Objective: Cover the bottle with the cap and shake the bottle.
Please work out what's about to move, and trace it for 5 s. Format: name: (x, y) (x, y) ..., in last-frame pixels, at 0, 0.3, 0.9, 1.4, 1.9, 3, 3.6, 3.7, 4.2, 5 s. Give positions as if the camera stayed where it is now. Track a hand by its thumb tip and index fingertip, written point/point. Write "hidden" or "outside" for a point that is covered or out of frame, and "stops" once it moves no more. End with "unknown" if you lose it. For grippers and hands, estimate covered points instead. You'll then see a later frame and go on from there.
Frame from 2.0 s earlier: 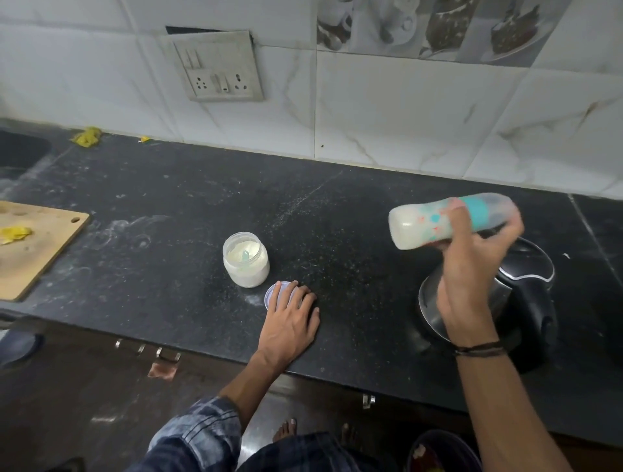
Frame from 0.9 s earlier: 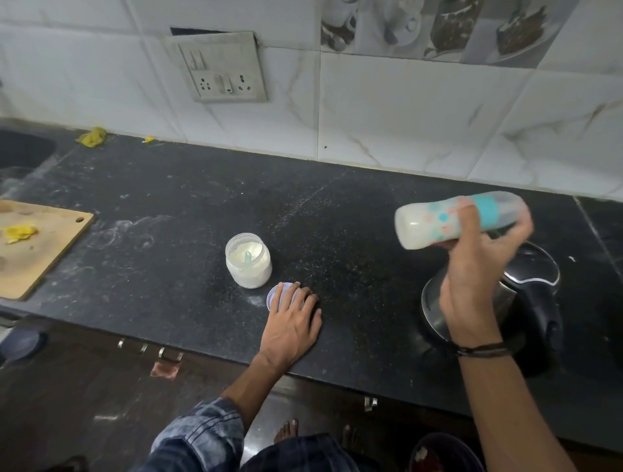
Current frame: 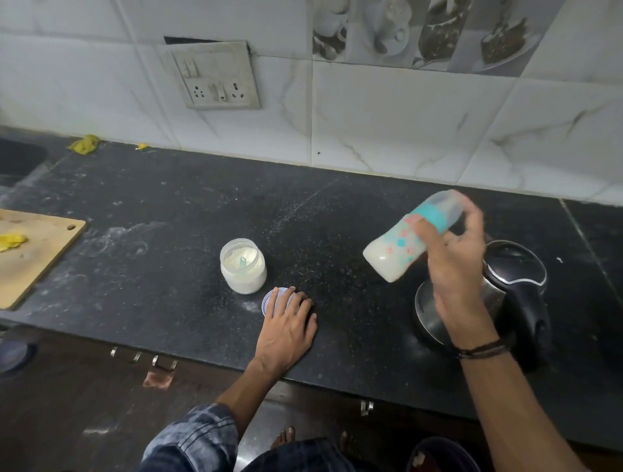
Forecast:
baby bottle with teal collar and clear cap: (413, 236) (419, 234) (435, 228) (408, 244) (415, 238) (416, 241) (404, 248) (429, 235) (404, 242) (409, 241)
right hand: (420, 214)/(457, 198) (423, 214)/(460, 196) (436, 209)/(476, 198) (409, 225)/(446, 204) (421, 216)/(458, 201) (420, 219)/(453, 205) (406, 229)/(438, 206) (429, 219)/(464, 206) (405, 223)/(440, 200) (413, 222)/(448, 203)

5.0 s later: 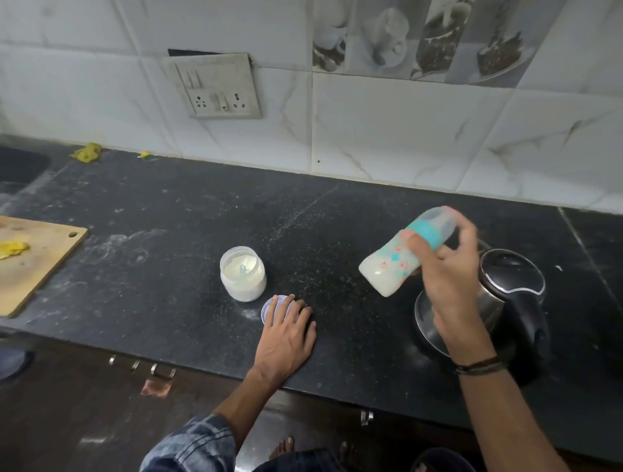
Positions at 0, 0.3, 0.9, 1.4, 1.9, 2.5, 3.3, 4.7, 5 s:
baby bottle with teal collar and clear cap: (408, 250) (409, 249) (424, 245) (409, 253) (414, 249) (425, 253) (413, 252) (421, 248) (435, 240)
right hand: (412, 231)/(446, 213) (412, 228)/(446, 209) (425, 224)/(456, 209) (410, 231)/(443, 212) (420, 225)/(456, 209) (428, 232)/(462, 219) (416, 231)/(453, 211) (424, 224)/(458, 211) (441, 216)/(474, 207)

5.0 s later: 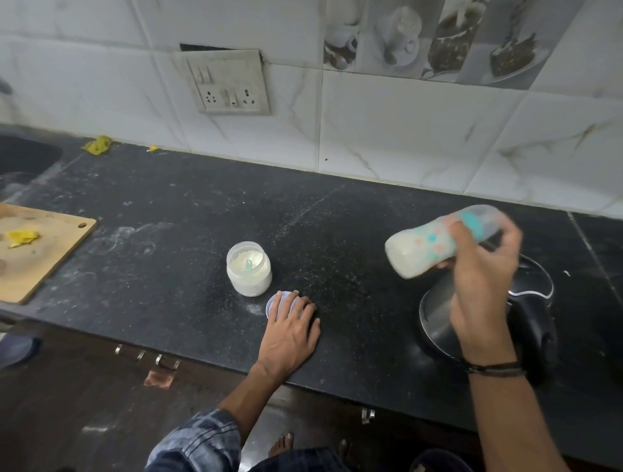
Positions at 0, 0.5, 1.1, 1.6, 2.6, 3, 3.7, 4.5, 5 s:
baby bottle with teal collar and clear cap: (443, 240) (425, 250) (442, 246) (435, 245) (418, 258) (445, 247) (424, 250) (423, 250) (453, 237)
right hand: (450, 216)/(484, 208) (430, 228)/(465, 213) (447, 227)/(480, 215) (443, 221)/(476, 209) (427, 233)/(458, 219) (453, 223)/(482, 215) (432, 224)/(464, 209) (428, 224)/(460, 210) (455, 218)/(489, 212)

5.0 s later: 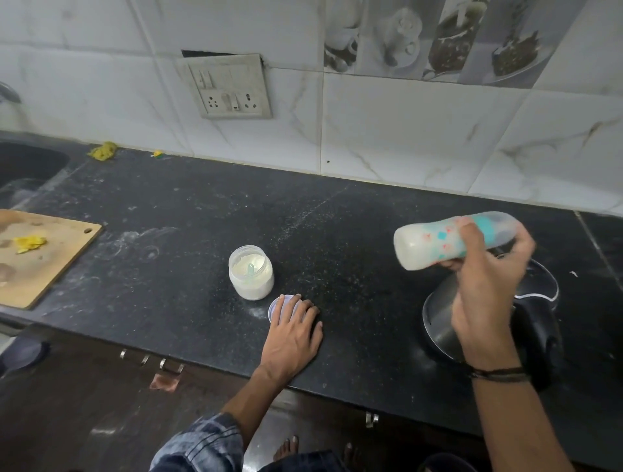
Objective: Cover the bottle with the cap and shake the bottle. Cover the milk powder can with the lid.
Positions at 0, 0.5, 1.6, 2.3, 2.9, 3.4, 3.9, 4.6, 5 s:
baby bottle with teal collar and clear cap: (455, 239) (452, 248) (382, 271) (369, 286) stops
round lavender lid: (283, 309) (283, 309) (283, 309) (283, 309) (283, 309) (285, 310) (286, 297) (251, 260) (243, 259)
left hand: (318, 323)/(314, 314) (319, 323)/(315, 314) (318, 323)/(313, 313) (316, 322)/(312, 311) (268, 331)/(269, 321) (230, 308)/(227, 292) (248, 304)/(226, 270) (253, 293)/(233, 254) (256, 289)/(240, 256)
right hand: (456, 220)/(491, 214) (458, 228)/(491, 221) (367, 272)/(399, 238) (352, 298)/(380, 260) (301, 321)/(318, 287) (275, 327)/(295, 280) (277, 315)/(293, 272) (240, 274)/(256, 233) (233, 268)/(244, 235)

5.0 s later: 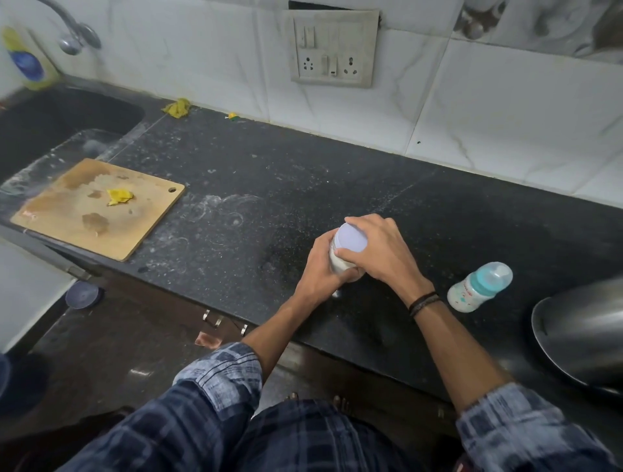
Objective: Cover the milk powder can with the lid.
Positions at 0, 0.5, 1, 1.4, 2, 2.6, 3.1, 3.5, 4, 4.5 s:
right hand: (339, 248)/(349, 214) (327, 250)/(350, 217) (335, 249)/(360, 222) (329, 247)/(345, 208) (329, 241)/(344, 216) (337, 256)/(358, 218) (341, 257)/(344, 217) (338, 254)/(341, 223) (331, 247)/(346, 228) (339, 240)/(355, 225)

